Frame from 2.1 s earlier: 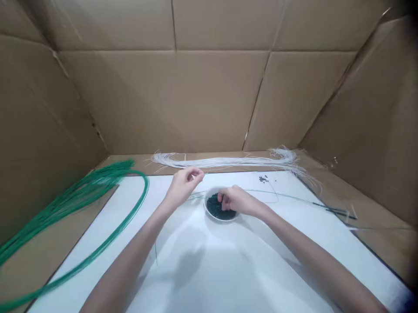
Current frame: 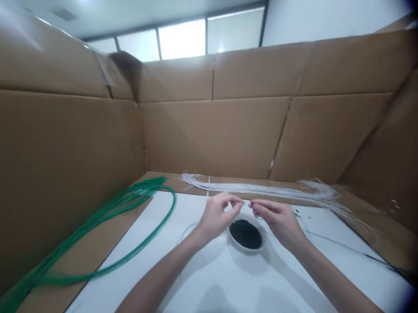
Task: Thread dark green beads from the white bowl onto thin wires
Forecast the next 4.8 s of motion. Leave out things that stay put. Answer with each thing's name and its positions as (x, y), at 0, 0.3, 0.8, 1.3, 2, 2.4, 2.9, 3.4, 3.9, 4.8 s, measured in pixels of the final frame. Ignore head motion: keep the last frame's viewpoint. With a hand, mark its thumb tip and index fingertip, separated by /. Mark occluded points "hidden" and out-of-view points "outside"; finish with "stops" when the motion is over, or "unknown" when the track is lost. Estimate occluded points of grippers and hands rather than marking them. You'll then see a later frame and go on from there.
thin pale green wire: (190, 227) (196, 223) (197, 222) (198, 221) (198, 221) (198, 221) (198, 222) (201, 220) (228, 216) (201, 221)
left hand: (244, 205)/(247, 206) (246, 206)/(250, 209) (246, 207)/(251, 210) (245, 207)/(251, 208) (245, 208)/(253, 207) (245, 209)/(251, 209) (242, 203)/(241, 209) (247, 208)/(248, 212) (235, 196)/(236, 194) (245, 203)/(244, 204)
right hand: (254, 208)/(251, 205) (256, 207)/(252, 203) (254, 207)/(251, 204) (253, 210)/(251, 208) (254, 209)/(256, 198) (255, 210)/(254, 198) (257, 209)/(254, 201) (255, 210)/(251, 201) (257, 245)/(251, 241) (257, 207)/(254, 200)

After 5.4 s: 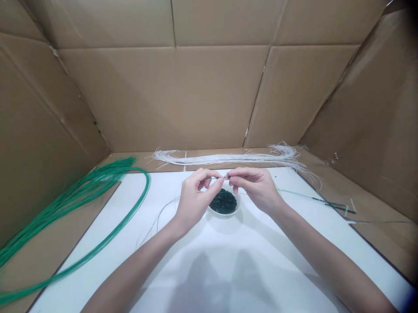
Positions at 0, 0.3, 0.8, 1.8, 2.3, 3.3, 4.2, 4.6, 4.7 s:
left hand: (220, 180)/(222, 182) (222, 181)/(222, 184) (221, 182)/(222, 185) (220, 183)/(221, 186) (220, 181)/(220, 185) (222, 181)/(223, 184) (222, 181)/(217, 171) (221, 180)/(220, 174) (222, 180)/(223, 177)

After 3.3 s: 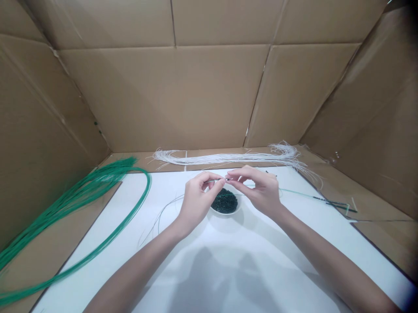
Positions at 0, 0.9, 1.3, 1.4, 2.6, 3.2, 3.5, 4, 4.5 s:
left hand: (224, 181)/(224, 184) (223, 181)/(218, 170) (223, 180)/(221, 174) (224, 180)/(224, 177) (215, 174)/(213, 177) (214, 176)/(215, 178) (213, 174)/(213, 177) (220, 178)/(221, 182) (221, 179)/(222, 182)
right hand: (231, 182)/(229, 177) (230, 183)/(225, 176) (232, 180)/(229, 178) (232, 179)/(230, 182) (229, 204)/(228, 205) (228, 207)/(228, 207) (229, 183)/(225, 180) (234, 177)/(229, 175) (233, 179)/(230, 174)

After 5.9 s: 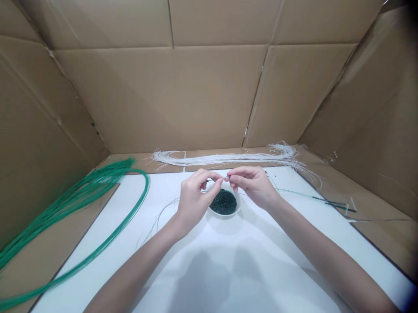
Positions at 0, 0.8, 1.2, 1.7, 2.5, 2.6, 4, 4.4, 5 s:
thin pale green wire: (169, 203) (170, 203) (170, 203) (168, 204) (203, 194) (203, 194) (171, 202) stops
left hand: (219, 181)/(221, 184) (220, 181)/(223, 184) (218, 186)/(223, 178) (213, 179)/(217, 183) (209, 173)/(207, 176) (210, 173)/(207, 177) (223, 181)/(223, 182) stops

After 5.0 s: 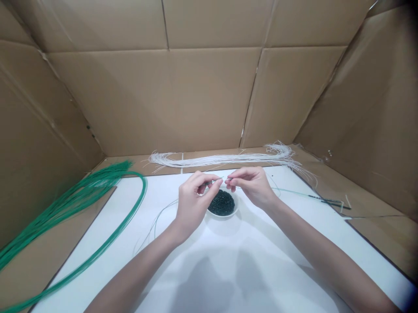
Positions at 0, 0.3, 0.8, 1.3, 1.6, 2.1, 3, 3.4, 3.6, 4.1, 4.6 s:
thin pale green wire: (168, 205) (168, 206) (167, 206) (167, 206) (168, 206) (169, 205) (219, 203) (218, 203) (203, 196) (191, 196) (190, 195)
left hand: (220, 183)/(221, 184) (220, 185)/(224, 186) (221, 186)/(226, 184) (222, 189)/(230, 183) (222, 189)/(229, 184) (221, 188)/(229, 182) (217, 189)/(216, 191) (211, 186)/(212, 188) (208, 180)/(206, 183) (198, 170)/(204, 175) (198, 175)/(198, 183)
right hand: (229, 183)/(230, 179) (229, 182)/(230, 183) (232, 186)/(230, 180) (232, 184)/(231, 181) (231, 184)/(230, 181) (228, 186)/(229, 183) (224, 184)/(225, 187) (232, 173)/(234, 177) (240, 163)/(242, 167) (248, 157)/(250, 160) (235, 166)/(237, 170)

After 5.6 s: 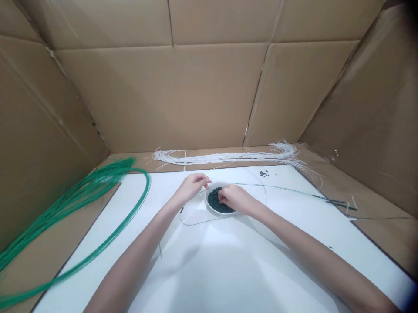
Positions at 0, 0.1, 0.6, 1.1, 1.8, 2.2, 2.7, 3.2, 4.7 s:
thin pale green wire: (202, 222) (202, 222) (202, 218) (201, 214) (200, 213) (200, 213) (204, 213) (199, 215) (203, 212)
left hand: (210, 181)/(211, 185) (210, 181)/(212, 185) (214, 177)/(215, 181) (220, 178)/(220, 179) (220, 179)/(222, 181) (220, 178)/(222, 181) (223, 180)/(225, 181) (210, 172)/(210, 176) (220, 177)/(222, 176)
right hand: (224, 200)/(221, 204) (224, 200)/(221, 204) (225, 185)/(225, 185) (230, 177)/(227, 176) (228, 181)/(229, 178) (229, 180)/(231, 176) (229, 177)/(231, 174) (230, 198)/(225, 202) (231, 177)/(232, 172)

